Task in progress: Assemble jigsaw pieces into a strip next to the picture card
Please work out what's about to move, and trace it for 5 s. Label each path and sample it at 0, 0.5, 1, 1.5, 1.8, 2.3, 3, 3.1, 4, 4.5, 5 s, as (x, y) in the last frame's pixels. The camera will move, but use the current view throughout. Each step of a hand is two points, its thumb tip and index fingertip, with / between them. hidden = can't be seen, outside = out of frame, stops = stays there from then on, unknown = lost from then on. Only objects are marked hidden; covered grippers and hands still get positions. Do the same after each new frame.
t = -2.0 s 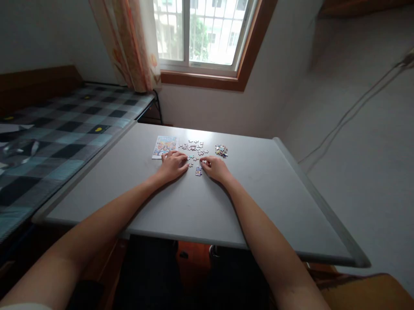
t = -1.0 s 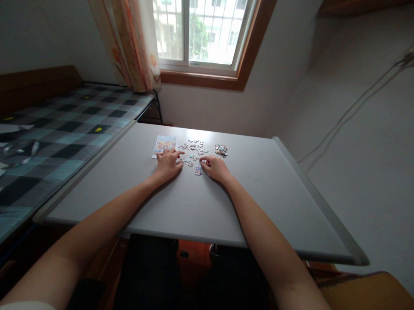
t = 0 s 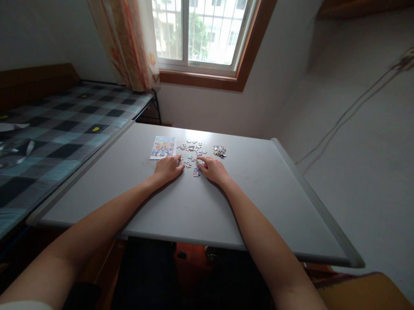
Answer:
left hand: (183, 163)/(181, 157) (185, 165)/(185, 158) (186, 165)/(185, 159) (186, 166)/(187, 160) (187, 167)/(186, 159) (193, 177)/(198, 171) stops
right hand: (198, 164)/(196, 159) (198, 163)/(197, 159) (197, 164)/(195, 160) (201, 162)/(198, 161) (202, 161)/(200, 160) (203, 163)/(197, 159) (202, 163)/(197, 160) (203, 162)/(198, 159) (208, 148)/(201, 149) (201, 149)/(205, 150) (202, 150)/(205, 150)

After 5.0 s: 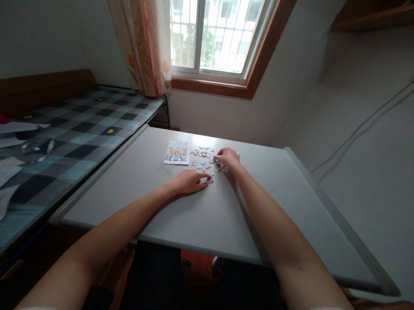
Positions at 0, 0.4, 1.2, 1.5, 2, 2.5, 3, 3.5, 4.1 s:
small multicolored jigsaw piece: (215, 159) (214, 159) (217, 158) (221, 168) (220, 171) stops
right hand: (215, 157)/(217, 157) (213, 158)/(215, 157) (215, 156)/(215, 155) (219, 167)/(219, 166) (220, 170)/(218, 169) stops

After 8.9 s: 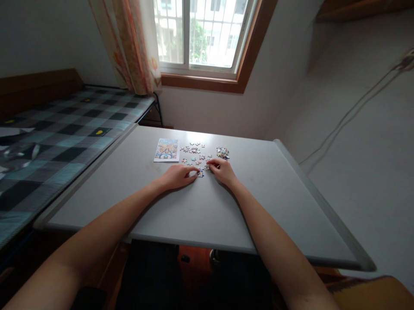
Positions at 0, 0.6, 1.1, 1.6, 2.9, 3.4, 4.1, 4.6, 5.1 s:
small multicolored jigsaw piece: (208, 167) (208, 167) (208, 167) (207, 167) (216, 166) (217, 166) (217, 166) (217, 166) hidden
right hand: (210, 165)/(206, 165) (210, 165)/(205, 165) (210, 165)/(205, 165) (210, 166)/(205, 165) (214, 168)/(216, 167) (217, 167)/(217, 167) (217, 168)/(216, 167) (216, 168)/(217, 167) (206, 170)/(206, 163)

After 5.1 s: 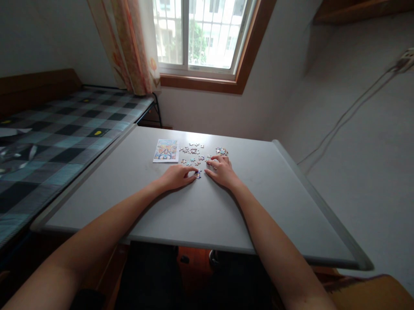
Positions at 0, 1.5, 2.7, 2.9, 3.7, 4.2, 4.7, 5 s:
right hand: (205, 170)/(205, 163) (205, 171)/(203, 171) (210, 174)/(209, 171) (211, 173)/(210, 172) (213, 170)/(209, 171) (214, 167)/(210, 167) (220, 164)/(214, 161) (219, 164)/(213, 163)

